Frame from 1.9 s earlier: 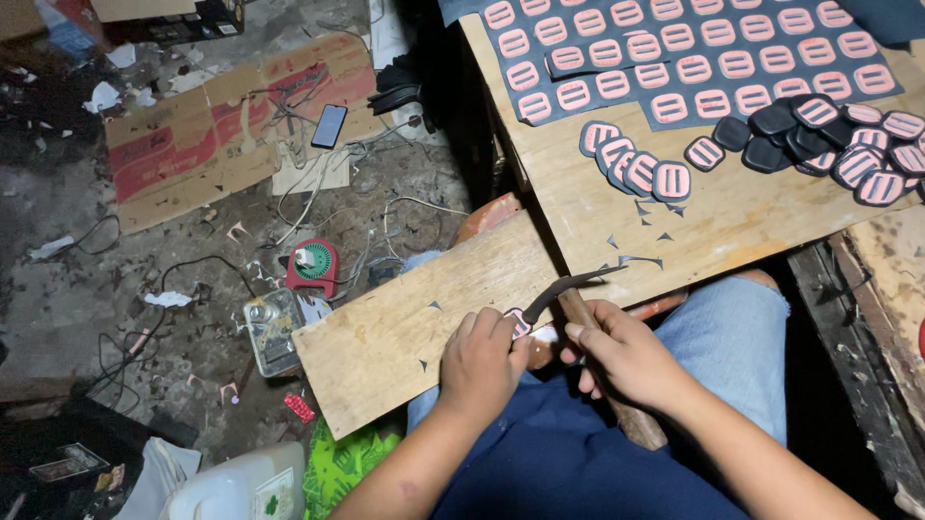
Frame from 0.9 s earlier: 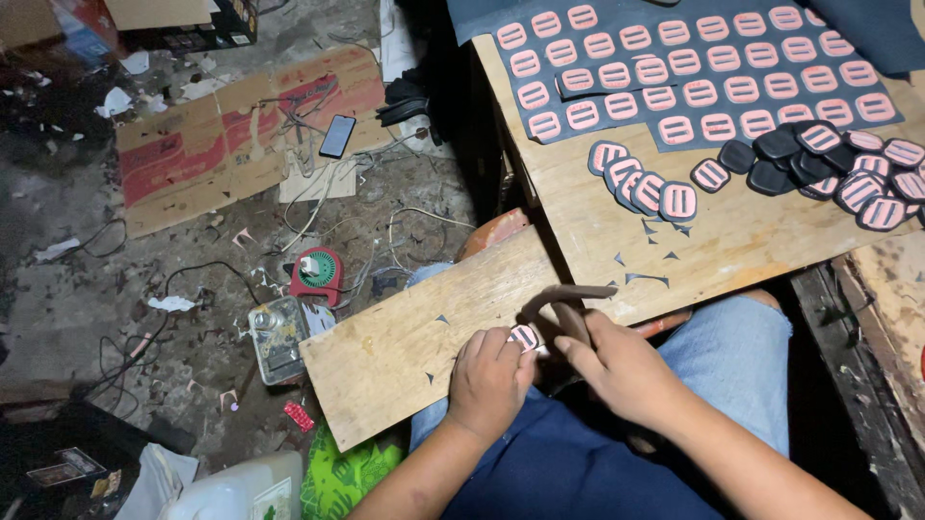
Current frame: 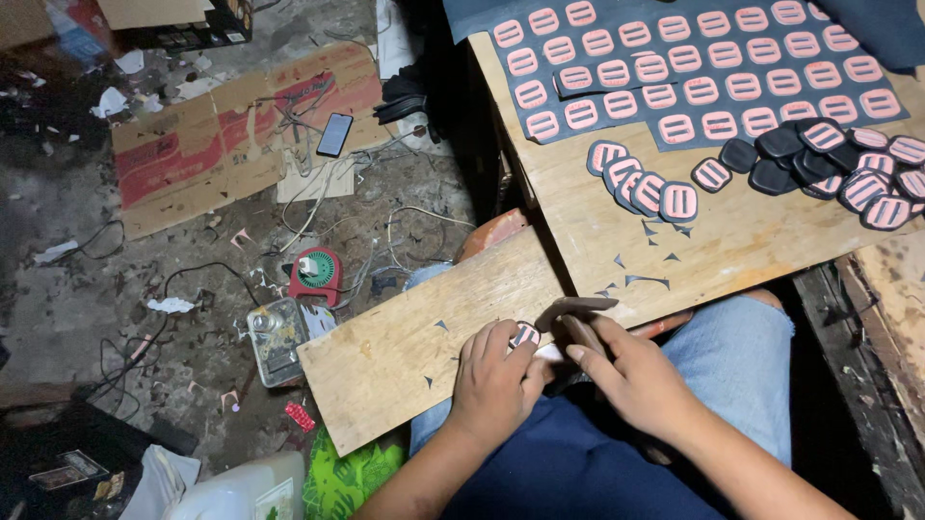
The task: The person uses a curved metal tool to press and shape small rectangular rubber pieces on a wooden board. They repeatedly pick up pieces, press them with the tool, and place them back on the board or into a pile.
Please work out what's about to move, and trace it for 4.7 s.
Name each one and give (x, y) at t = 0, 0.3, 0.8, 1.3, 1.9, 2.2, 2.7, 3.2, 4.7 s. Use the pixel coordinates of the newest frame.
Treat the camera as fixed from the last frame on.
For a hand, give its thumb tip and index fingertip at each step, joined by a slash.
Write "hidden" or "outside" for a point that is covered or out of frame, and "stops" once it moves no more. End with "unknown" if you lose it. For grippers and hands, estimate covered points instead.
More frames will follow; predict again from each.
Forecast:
wooden-handled hammer with curved metal head: (585, 339) (567, 337) (561, 333) (557, 333) (556, 321) (539, 329) (541, 333) (639, 319) (692, 320)
pink buckle piece with folded black backing: (525, 337) (523, 340) (523, 339) (521, 340) (518, 334) (513, 335) (517, 336) (514, 312) (568, 336)
left hand: (538, 368)/(533, 347) (530, 362)/(533, 345) (528, 364)/(531, 346) (530, 358)/(526, 344) (523, 363)/(520, 351) (522, 369)/(516, 369) (527, 367)/(519, 363) (513, 315)/(505, 297) (581, 337)/(586, 345)
right hand: (577, 351)/(577, 329) (563, 357)/(561, 339) (555, 351)/(568, 347) (552, 350)/(560, 339) (556, 344)/(540, 304) (540, 346)/(521, 299) (548, 352)/(532, 314) (624, 318)/(610, 320) (671, 315)/(655, 340)

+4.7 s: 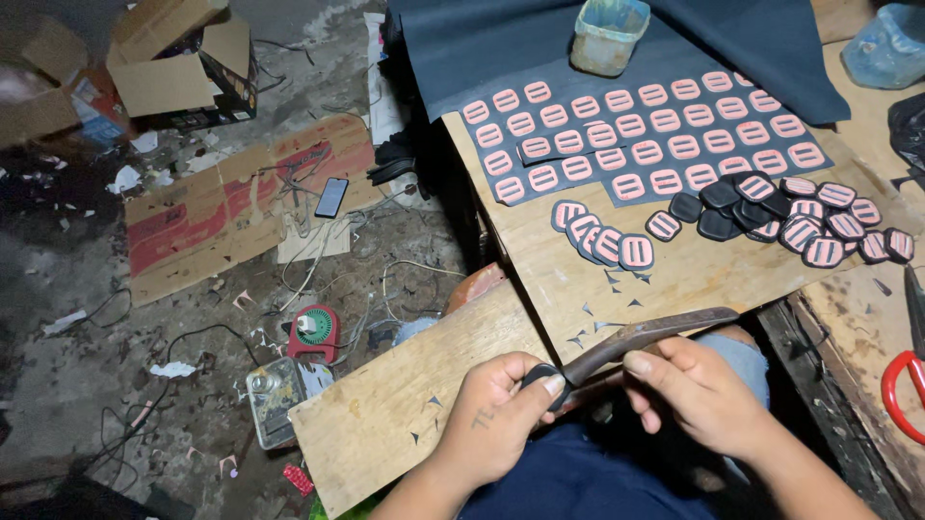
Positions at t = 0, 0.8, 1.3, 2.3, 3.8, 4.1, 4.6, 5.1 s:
wooden-handled hammer with curved metal head: (662, 361) (658, 371) (662, 367) (676, 367) (637, 402) (663, 382) (657, 375) (654, 391)
pink buckle piece with folded black backing: (543, 383) (526, 368) (543, 382) (533, 375) (540, 359) (530, 352) (548, 379) (530, 361)
left hand: (555, 384)/(561, 391) (533, 360)/(542, 366) (552, 375)/(558, 380) (548, 376)/(552, 385) (550, 361)/(553, 360) (541, 356)/(539, 347) (561, 382)/(564, 385) (541, 368)/(543, 363)
right hand: (642, 357)/(631, 382) (662, 349)/(630, 361) (640, 346)/(616, 359) (663, 337)/(633, 358) (616, 368)/(599, 392) (648, 359)/(621, 372) (631, 363)/(618, 379) (638, 371)/(622, 381)

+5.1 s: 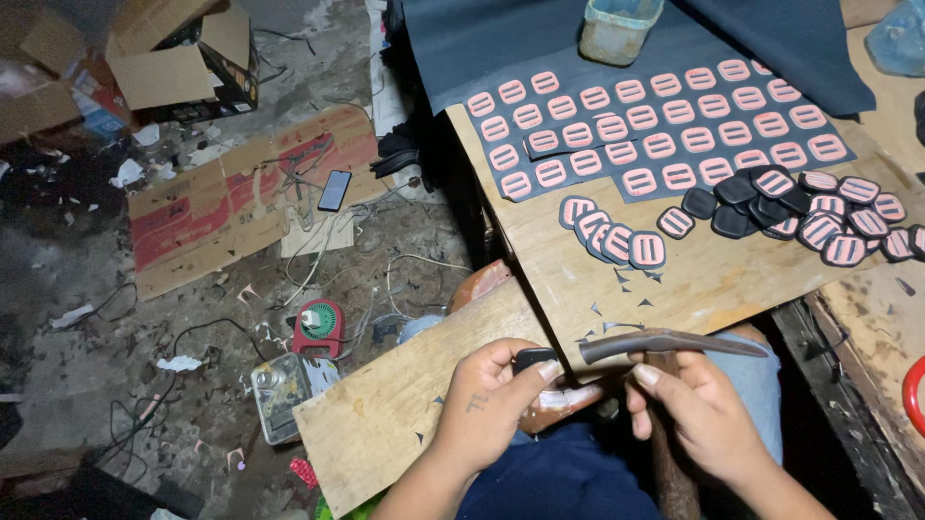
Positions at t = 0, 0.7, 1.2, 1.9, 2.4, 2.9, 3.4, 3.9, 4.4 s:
wooden-handled hammer with curved metal head: (663, 393) (664, 371) (664, 375) (682, 367) (679, 375) (671, 369) (636, 348) (624, 332) (631, 330)
pink buckle piece with folded black backing: (536, 363) (545, 381) (549, 369) (551, 375) (559, 382) (559, 379) (541, 341) (551, 343) (569, 338)
left hand: (548, 369)/(550, 365) (561, 387)/(564, 389) (560, 370)/(565, 371) (560, 378)/(569, 374) (571, 379)/(574, 385) (567, 376)/(573, 381) (492, 332)/(544, 345) (541, 352)/(544, 338) (547, 360)/(558, 345)
right hand: (648, 372)/(631, 381) (655, 355)/(633, 364) (661, 340)/(641, 380) (692, 329)/(656, 340) (664, 358)/(638, 364) (650, 351)/(634, 367) (607, 356)/(608, 321) (594, 341)/(596, 304) (594, 361)/(576, 366)

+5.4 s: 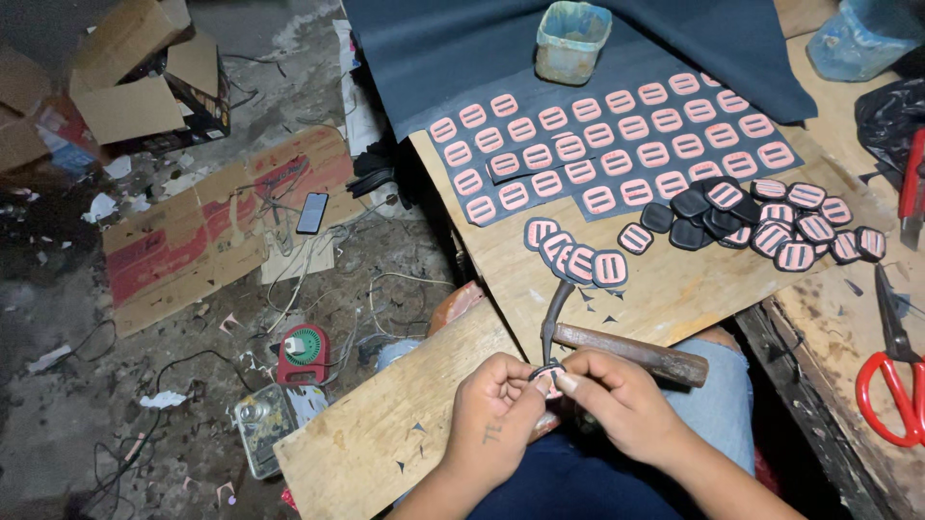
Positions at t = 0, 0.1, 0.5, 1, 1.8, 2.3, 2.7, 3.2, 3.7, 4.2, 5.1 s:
wooden-handled hammer with curved metal head: (603, 347) (603, 347) (603, 347) (603, 347) (599, 346) (555, 345) (487, 220) (492, 233) stops
pink buckle piece with folded black backing: (548, 380) (554, 373) (611, 308) (682, 227) stops
pink buckle piece with dark grey border: (610, 269) (610, 269) (610, 269) (611, 274) (488, 290) (487, 274) stops
left hand: (545, 387)/(542, 383) (544, 385)/(547, 376) (532, 374)/(534, 358) (531, 374)/(530, 353) (485, 285)/(479, 275) (488, 269)/(488, 262) (487, 269)/(486, 263) (483, 269)/(482, 270) stops
right hand: (568, 384)/(561, 392) (569, 383)/(559, 381) (678, 239)/(683, 214) (599, 286)/(608, 270) (653, 392)/(658, 345) (549, 351)/(538, 325) (492, 253)/(508, 229) (503, 266)/(520, 244) (502, 260)/(514, 237) (508, 262)/(518, 238) (511, 263)/(522, 240)

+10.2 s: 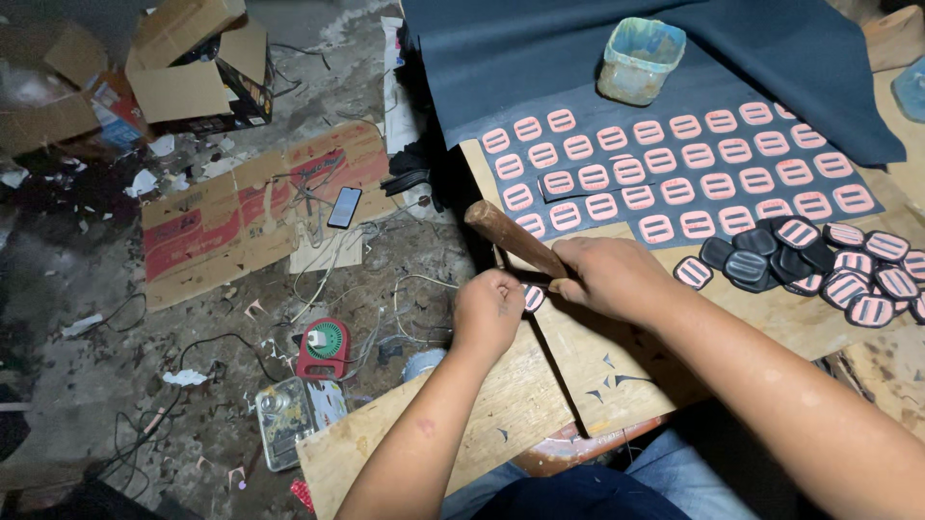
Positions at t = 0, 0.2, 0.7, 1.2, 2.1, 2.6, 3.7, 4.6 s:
wooden-handled hammer with curved metal head: (535, 253) (532, 244) (539, 246) (538, 249) (551, 251) stops

